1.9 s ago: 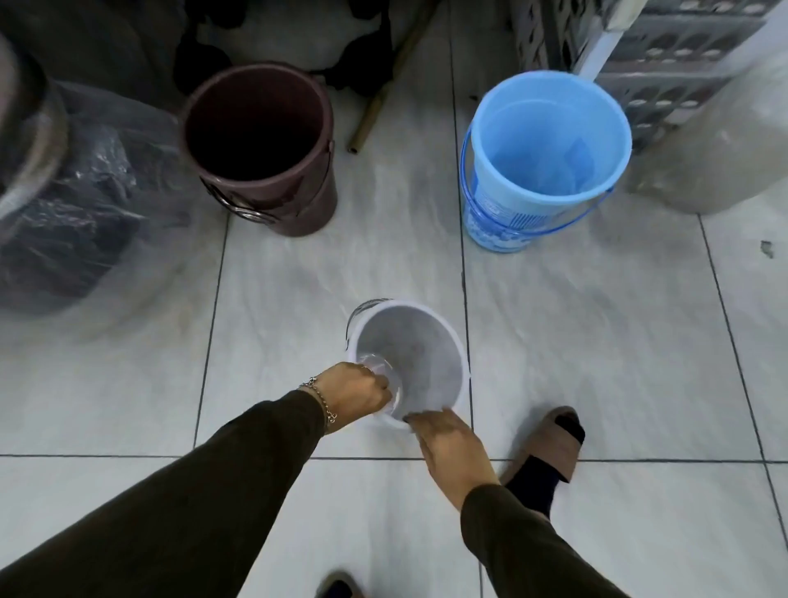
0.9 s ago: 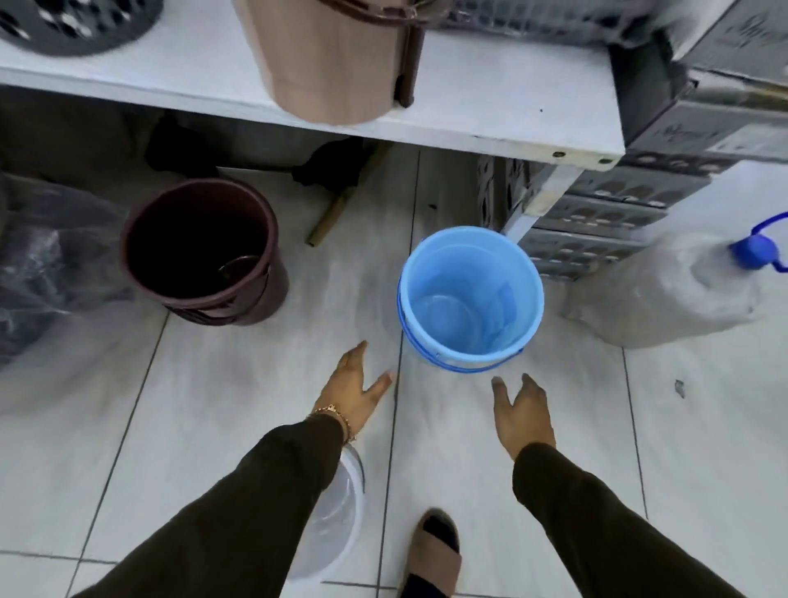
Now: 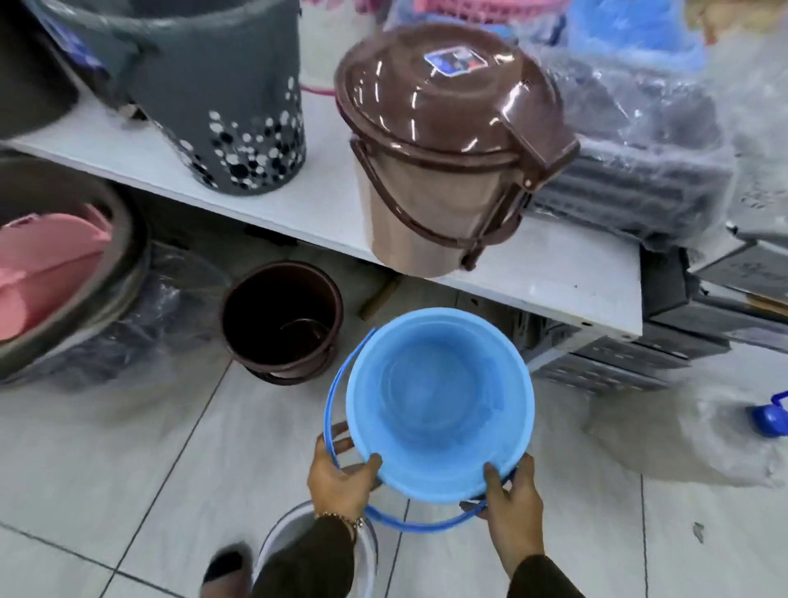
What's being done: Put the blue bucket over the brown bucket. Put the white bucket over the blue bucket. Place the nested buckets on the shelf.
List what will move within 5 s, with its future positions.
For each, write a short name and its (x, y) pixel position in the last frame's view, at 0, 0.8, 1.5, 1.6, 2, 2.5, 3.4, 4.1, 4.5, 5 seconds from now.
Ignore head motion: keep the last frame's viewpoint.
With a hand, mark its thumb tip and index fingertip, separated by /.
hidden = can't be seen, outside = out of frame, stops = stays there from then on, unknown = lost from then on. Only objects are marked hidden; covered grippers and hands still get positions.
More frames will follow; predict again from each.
brown plastic bucket: (283, 322) (283, 322) (283, 322) (283, 322) (283, 322) (283, 322) (283, 322) (260, 432) (212, 484) outside
blue patterned plastic bucket: (438, 404) (257, 317) (263, 346) (263, 346) (263, 346) (263, 346) (263, 346) (262, 362) (206, 388) outside
white bucket with metal handle: (308, 549) (308, 549) (308, 549) (308, 549) (315, 570) (316, 474) (258, 353) (259, 364) (202, 392) outside
left hand: (371, 459)/(343, 429) (199, 364)/(181, 351) (217, 430)/(189, 429) (227, 472)/(205, 471) (268, 570)/(266, 554) (248, 493)/(242, 458) (217, 360)/(196, 337) (218, 366)/(208, 339) (136, 396)/(126, 346) unknown
right hand: (482, 463)/(493, 450) (290, 353)/(305, 342) (328, 450)/(349, 438) (343, 497)/(366, 484) outside/(363, 592) (374, 518)/(381, 484) (293, 369)/(318, 357) (307, 379)/(313, 386) (269, 419)/(280, 421) unknown

